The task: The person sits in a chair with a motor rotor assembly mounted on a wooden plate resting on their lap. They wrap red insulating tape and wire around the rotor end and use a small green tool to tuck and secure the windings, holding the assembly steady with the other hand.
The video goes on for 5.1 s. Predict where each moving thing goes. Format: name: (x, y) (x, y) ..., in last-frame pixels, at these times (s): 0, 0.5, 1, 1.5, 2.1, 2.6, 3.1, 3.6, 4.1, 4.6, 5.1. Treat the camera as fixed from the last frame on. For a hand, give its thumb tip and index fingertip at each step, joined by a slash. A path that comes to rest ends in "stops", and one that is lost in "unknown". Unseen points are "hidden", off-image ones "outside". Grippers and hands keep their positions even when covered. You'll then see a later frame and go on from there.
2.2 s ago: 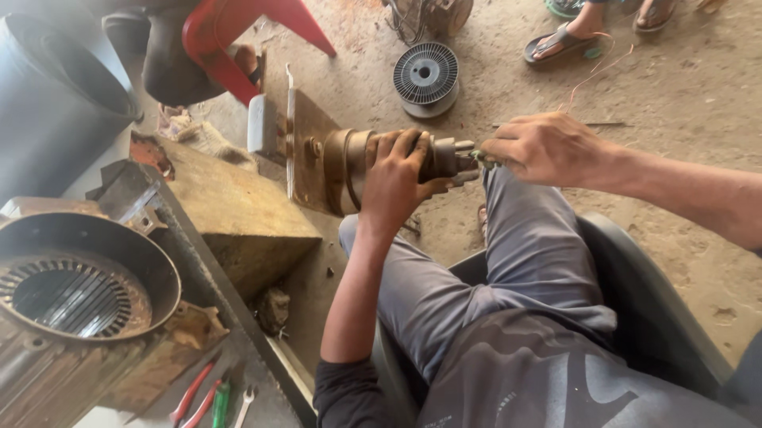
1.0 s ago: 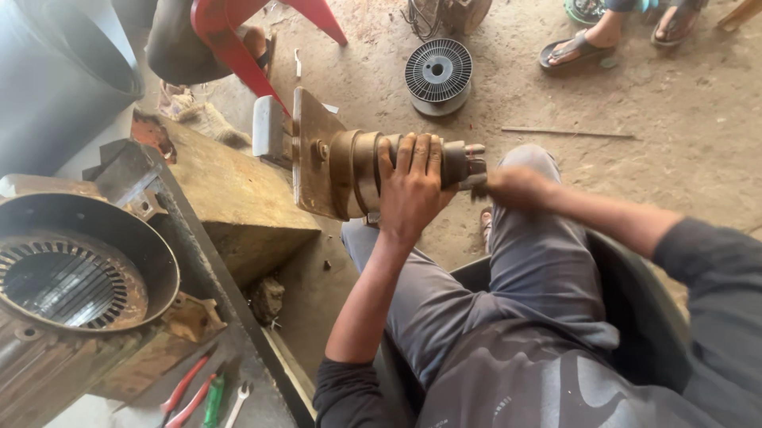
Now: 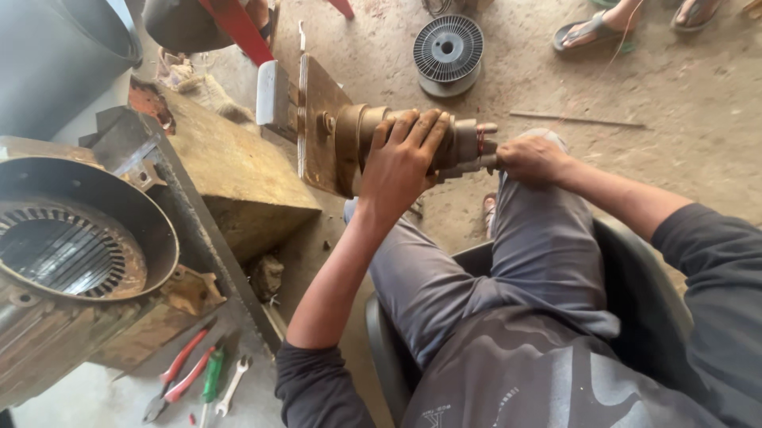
stepped coil winding former on wooden plate: (369, 140) (363, 141) (381, 145) (381, 139) (381, 141) (387, 130) (376, 130) stops
small green rag: (493, 163) (490, 218) (488, 105) (488, 215) (525, 158) (557, 108) hidden hidden hidden hidden hidden
red copper wire: (480, 140) (470, 137) (491, 155) (487, 147) (484, 147) (495, 140) (483, 101) (478, 96) (474, 94) (472, 94) (479, 95)
left hand: (433, 176)/(443, 117) (417, 154)/(441, 109) (438, 166)/(461, 126) (436, 164)/(461, 115) (476, 180)/(490, 119) (493, 170)/(501, 111) (489, 130)/(475, 76) (492, 123)/(470, 70) (486, 120)/(465, 68) (488, 117)/(464, 68) (493, 120)/(468, 69)
right hand: (501, 158)/(500, 155) (493, 222)/(487, 221) (504, 101)/(505, 106) (494, 208)/(490, 209) (505, 156)/(501, 157) (565, 110)/(549, 115) (456, 148)/(455, 143) (424, 138)/(429, 136) (417, 131)/(422, 121) (419, 133)/(424, 130) (438, 129)/(434, 126)

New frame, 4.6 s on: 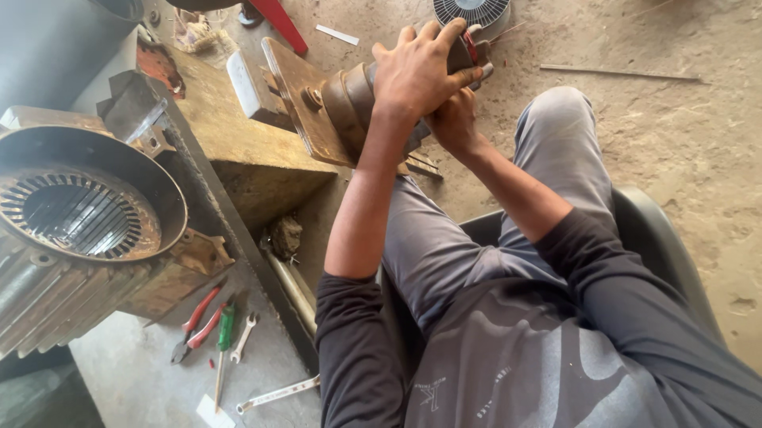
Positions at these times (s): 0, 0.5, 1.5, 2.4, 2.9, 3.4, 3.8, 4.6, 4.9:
right hand: (414, 94)/(420, 90) (435, 89)/(430, 85) (417, 94)/(419, 71) (426, 95)/(427, 73) (442, 99)/(439, 98) (442, 96)/(443, 103) (447, 85)/(442, 100) (443, 100)/(442, 101) (438, 98)/(437, 99)

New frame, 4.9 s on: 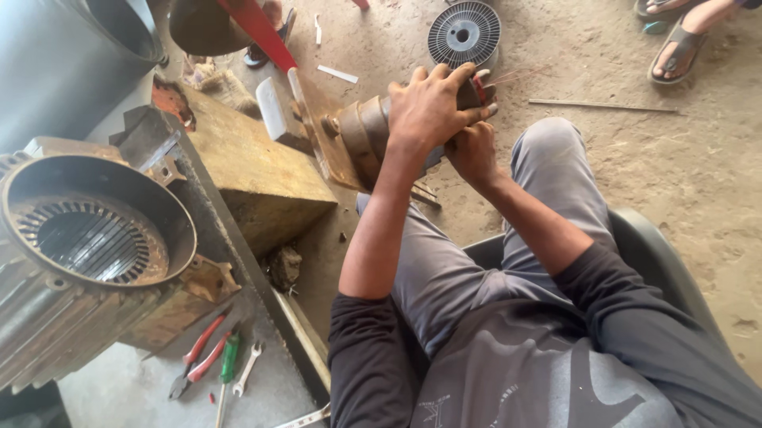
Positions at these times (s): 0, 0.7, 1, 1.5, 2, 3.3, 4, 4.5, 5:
stepped coil winding former on wooden plate: (369, 126) (364, 120) (363, 118) (391, 119) (393, 125) (380, 129) stops
small green rag: hidden hidden hidden hidden hidden hidden (526, 200) (542, 89) (527, 101)
red copper wire: (479, 89) (471, 94) (472, 96) (500, 105) (503, 110) (495, 112) (496, 112) (495, 118) (501, 115)
left hand: (494, 118)/(470, 62) (486, 115)/(470, 67) (486, 118)/(471, 65) (518, 134)/(503, 74) (516, 142)/(505, 82) (495, 142)/(492, 83) (498, 142)/(491, 85) (488, 148)/(492, 86) (479, 144)/(495, 87)
right hand: (446, 128)/(444, 129) (431, 126)/(428, 111) (434, 132)/(431, 127) (454, 134)/(453, 122) (457, 140)/(454, 130) (473, 158)/(468, 144) (515, 214)/(520, 190) (540, 98)/(548, 87) (514, 107)/(513, 97)

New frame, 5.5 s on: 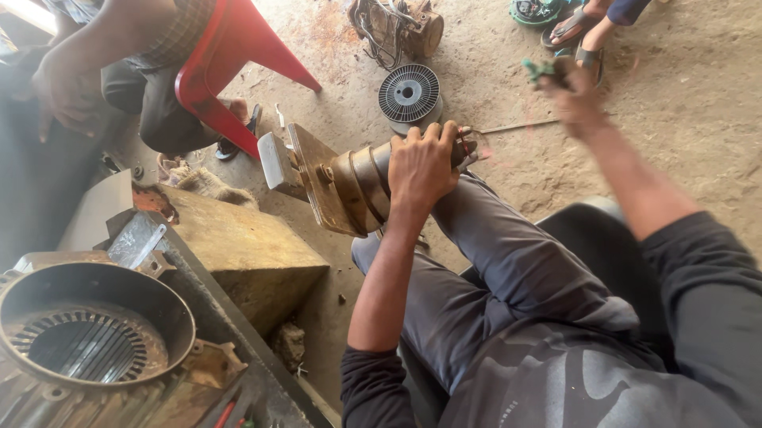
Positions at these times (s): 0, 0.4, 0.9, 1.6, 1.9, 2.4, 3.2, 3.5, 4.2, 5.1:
small green rag: (545, 71) (731, 61) (639, 38) hidden hidden hidden (478, 173) (453, 123) (471, 186) (474, 182)
left hand: (452, 169)/(448, 127) (451, 167)/(447, 127) (451, 170)/(447, 128) (450, 170)/(446, 124) (450, 170)/(445, 126) (442, 162)/(434, 129) (439, 159)/(430, 133) (435, 152)/(429, 132) (433, 161)/(428, 127) (433, 186)/(433, 126)
right hand: (537, 75)/(538, 75) (703, 66)/(711, 59) (627, 45)/(629, 40) (474, 138)/(452, 130) (473, 141)/(458, 129) (468, 153)/(458, 153) (486, 166)/(489, 160) (459, 123)/(444, 119) (481, 193)/(474, 192) (472, 156)/(472, 158)

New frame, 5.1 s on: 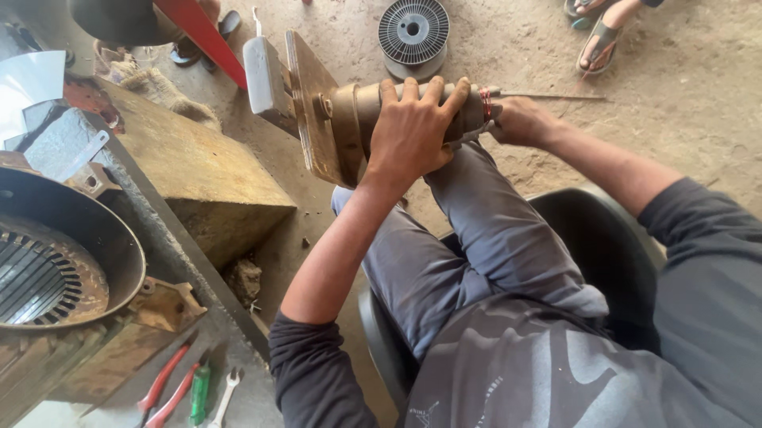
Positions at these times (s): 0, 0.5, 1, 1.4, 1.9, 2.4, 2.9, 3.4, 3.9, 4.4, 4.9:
stepped coil winding former on wooden plate: (366, 119) (366, 119) (362, 120) (369, 115) (371, 120) (371, 116) (395, 111) (353, 112) (366, 121) (343, 118) (346, 122)
small green rag: (483, 151) (485, 149) (481, 98) (484, 128) (487, 164) (499, 145) (511, 124) (469, 147) (479, 36) (473, 182) hidden
red copper wire: (486, 106) (484, 107) (486, 112) (488, 105) (493, 108) (494, 111) (516, 103) (463, 107) (481, 119) (457, 100) (457, 110)
left hand: (445, 149)/(463, 77) (439, 131)/(457, 78) (437, 123)/(456, 75) (440, 123)/(460, 73) (449, 128)/(464, 80) (449, 112)/(487, 73) (467, 121)/(497, 78) (440, 124)/(454, 67) (446, 134)/(464, 82) (422, 126)/(435, 69) (430, 138)/(445, 77)
right hand: (484, 121)/(482, 123) (489, 156)/(485, 150) (495, 90)/(487, 80) (479, 120)/(480, 122) (516, 161)/(523, 156) (473, 124)/(467, 123) (551, 124)/(547, 120) (476, 147)/(479, 146) (501, 32)/(509, 32) (481, 181)/(483, 183) (474, 103)/(474, 102)

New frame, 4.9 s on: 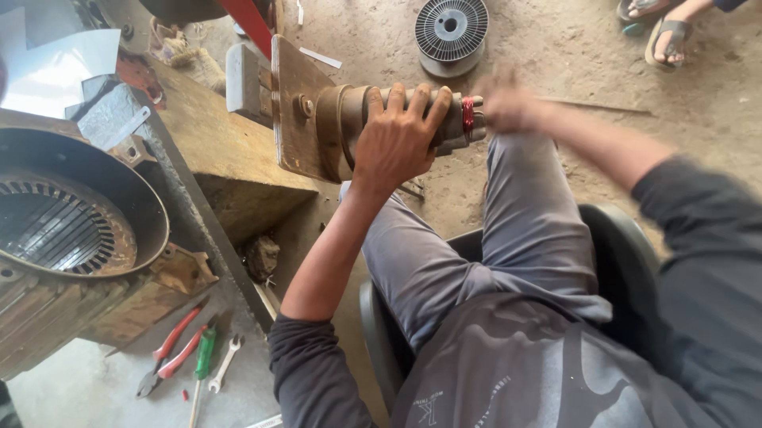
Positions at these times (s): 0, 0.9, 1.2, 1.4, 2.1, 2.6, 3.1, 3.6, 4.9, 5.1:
stepped coil winding former on wooden plate: (349, 121) (353, 114) (358, 113) (358, 117) (356, 116) (358, 115) (355, 114) (361, 113) stops
small green rag: hidden hidden (476, 196) (483, 47) (486, 17) (479, 195) (483, 142) (488, 74) (476, 201) (489, 69)
red copper wire: (468, 115) (481, 118) (478, 112) (481, 126) (476, 119) (479, 120) (486, 128) (479, 125) (482, 127) (484, 135)
left hand: (429, 143)/(446, 86) (429, 129)/(447, 85) (435, 128)/(452, 85) (436, 138)/(454, 94) (439, 138)/(454, 91) (430, 140)/(452, 90) (432, 145)/(456, 94) (434, 144)/(460, 95) (435, 147)/(463, 98) (435, 150)/(464, 102)
right hand: (485, 109)/(486, 108) (490, 170)/(482, 166) (498, 190)/(503, 181) (510, 51)/(515, 52) (521, 32)/(520, 29) (495, 196)/(496, 190) (485, 152)/(480, 150) (514, 89)/(518, 83) (499, 201)/(502, 195) (510, 78)/(510, 72)

